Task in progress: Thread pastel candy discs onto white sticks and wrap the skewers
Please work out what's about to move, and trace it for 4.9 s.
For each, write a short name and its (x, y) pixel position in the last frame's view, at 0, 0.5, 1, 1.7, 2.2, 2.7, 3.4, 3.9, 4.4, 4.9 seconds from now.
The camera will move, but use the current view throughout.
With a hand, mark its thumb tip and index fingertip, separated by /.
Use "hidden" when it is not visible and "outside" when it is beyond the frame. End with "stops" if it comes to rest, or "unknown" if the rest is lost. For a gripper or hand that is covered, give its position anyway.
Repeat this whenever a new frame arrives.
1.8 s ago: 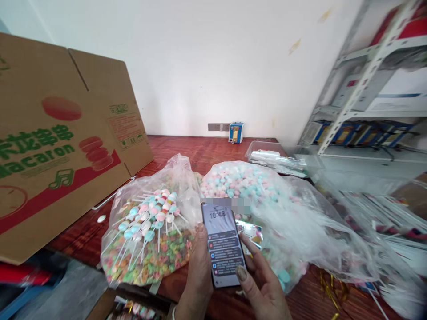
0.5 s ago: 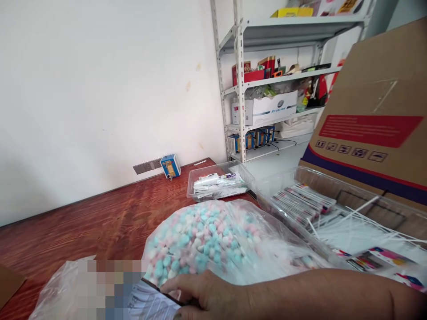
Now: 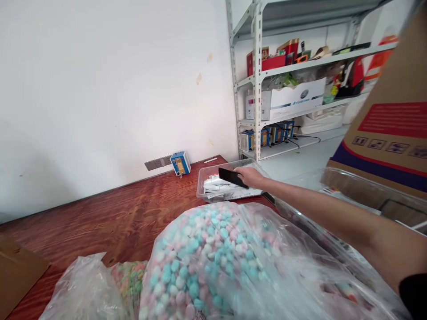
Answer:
right hand: (236, 176)/(233, 175) (232, 175)/(236, 186) outside outside unknown

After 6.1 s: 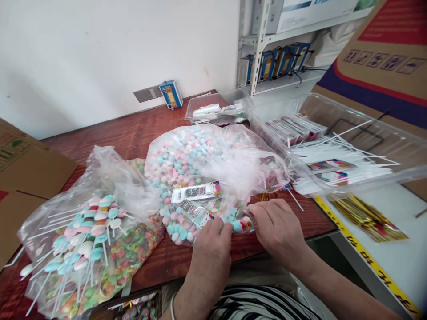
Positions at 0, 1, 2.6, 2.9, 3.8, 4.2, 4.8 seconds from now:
candy skewer in printed wrapper: (239, 226) (216, 196) (166, 239) (169, 287) hidden hidden hidden
clear printed wrapper: (196, 213) (196, 213) hidden hidden (194, 210) (188, 233) (185, 215)
gold twist tie: hidden (215, 213) (178, 270) (175, 242) hidden hidden hidden
left hand: (224, 233)/(232, 237) (214, 212)/(217, 213) (149, 243)/(196, 224) (109, 306)/(188, 252) unknown
right hand: (249, 213)/(247, 214) (217, 213)/(220, 216) unknown

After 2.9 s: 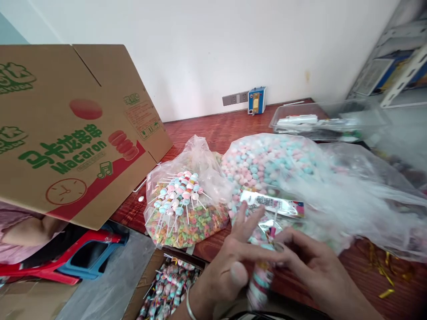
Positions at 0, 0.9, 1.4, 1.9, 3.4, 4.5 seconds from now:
clear printed wrapper: hidden (264, 219) (269, 238) (264, 219) (252, 223) (167, 255)
right hand: (275, 245)/(276, 255) (275, 232)/(283, 232) (284, 230)/(276, 233) (286, 218)/(290, 235) (265, 239)/(265, 223) (185, 211)/(189, 215)

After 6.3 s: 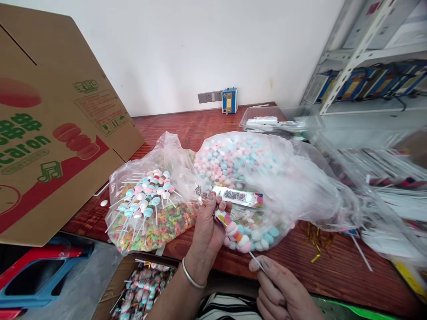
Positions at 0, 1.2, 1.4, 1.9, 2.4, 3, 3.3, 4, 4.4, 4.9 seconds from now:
clear printed wrapper: (213, 206) (230, 208) (232, 206) (228, 209) (234, 216) (235, 215) (233, 204) (243, 204) (244, 207) (239, 200)
pastel candy skewer: (235, 233) (240, 222) (242, 222) (238, 221) (236, 220) (237, 218) (234, 207) (244, 207) (245, 209) (240, 202)
left hand: (215, 193)/(215, 196) (229, 195)/(231, 200) (228, 194)/(228, 196) (225, 193)/(227, 199) (231, 196)/(231, 197) (230, 196)/(231, 195) (244, 206)/(246, 206) (253, 219)/(257, 214) (255, 220)/(252, 215) (251, 221)/(247, 220)
right hand: (262, 258)/(252, 271) (256, 244)/(249, 244) (259, 240)/(255, 252) (253, 238)/(250, 249) (246, 231)/(244, 242) (247, 234)/(246, 244) (246, 231)/(239, 235) (255, 220)/(252, 228) (258, 224)/(253, 232) (306, 247)/(302, 252)

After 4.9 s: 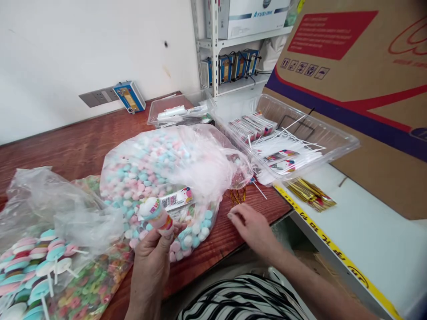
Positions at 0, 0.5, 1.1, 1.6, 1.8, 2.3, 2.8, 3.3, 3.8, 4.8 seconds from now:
clear printed wrapper: (157, 215) (196, 219) (201, 212) (180, 204) (184, 204) (181, 286) (153, 302) outside hidden hidden
pastel candy skewer: (158, 217) (194, 220) (200, 213) (180, 206) (184, 206) (181, 284) (153, 300) outside hidden hidden
clear printed wrapper: hidden hidden hidden hidden hidden hidden hidden (153, 211) (162, 206) (150, 222)
gold twist tie: hidden (241, 208) (193, 232) (183, 224) (183, 228) (173, 234) hidden hidden hidden hidden
left hand: (174, 230)/(175, 228) (183, 232)/(189, 234) (183, 235)/(188, 220) (178, 225)/(182, 222) (180, 225)/(184, 222) (164, 245)/(176, 242) outside/(174, 285) outside outside/(145, 307) (152, 213)/(156, 213)
right hand: (230, 214)/(229, 219) (248, 206)/(246, 210) (194, 234)/(198, 242) (187, 229)/(182, 218) (186, 226)/(184, 231) (177, 244)/(184, 247) (171, 256)/(174, 268) (142, 278)/(140, 278) (183, 192)/(182, 191) (173, 209)/(179, 219)

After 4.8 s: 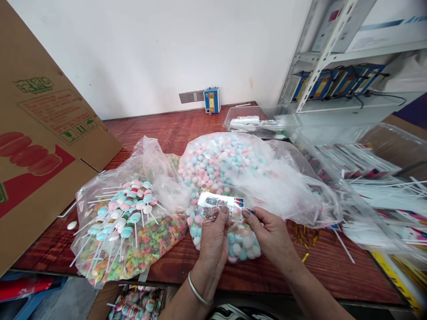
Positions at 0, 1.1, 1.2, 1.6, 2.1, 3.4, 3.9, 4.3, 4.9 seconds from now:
clear printed wrapper: (223, 213) (213, 220) (211, 220) (207, 222) (194, 223) (84, 301) (82, 302) (136, 249) (170, 233)
pastel candy skewer: hidden hidden hidden hidden hidden (129, 202) (124, 205) (178, 243) (219, 239)
left hand: (226, 206)/(223, 207) (215, 212)/(216, 215) (213, 212)/(215, 211) (209, 213)/(212, 215) (198, 214)/(201, 214) (85, 290)/(86, 293) (82, 287)/(85, 288) (132, 239)/(135, 244) (175, 223)/(171, 224)
right hand: (244, 212)/(243, 224) (225, 226)/(224, 233) (226, 224)/(224, 234) (215, 232)/(218, 225) (208, 234)/(200, 232) (125, 213)/(126, 224) (128, 217)/(126, 231) (214, 254)/(199, 251) (266, 266)/(249, 252)

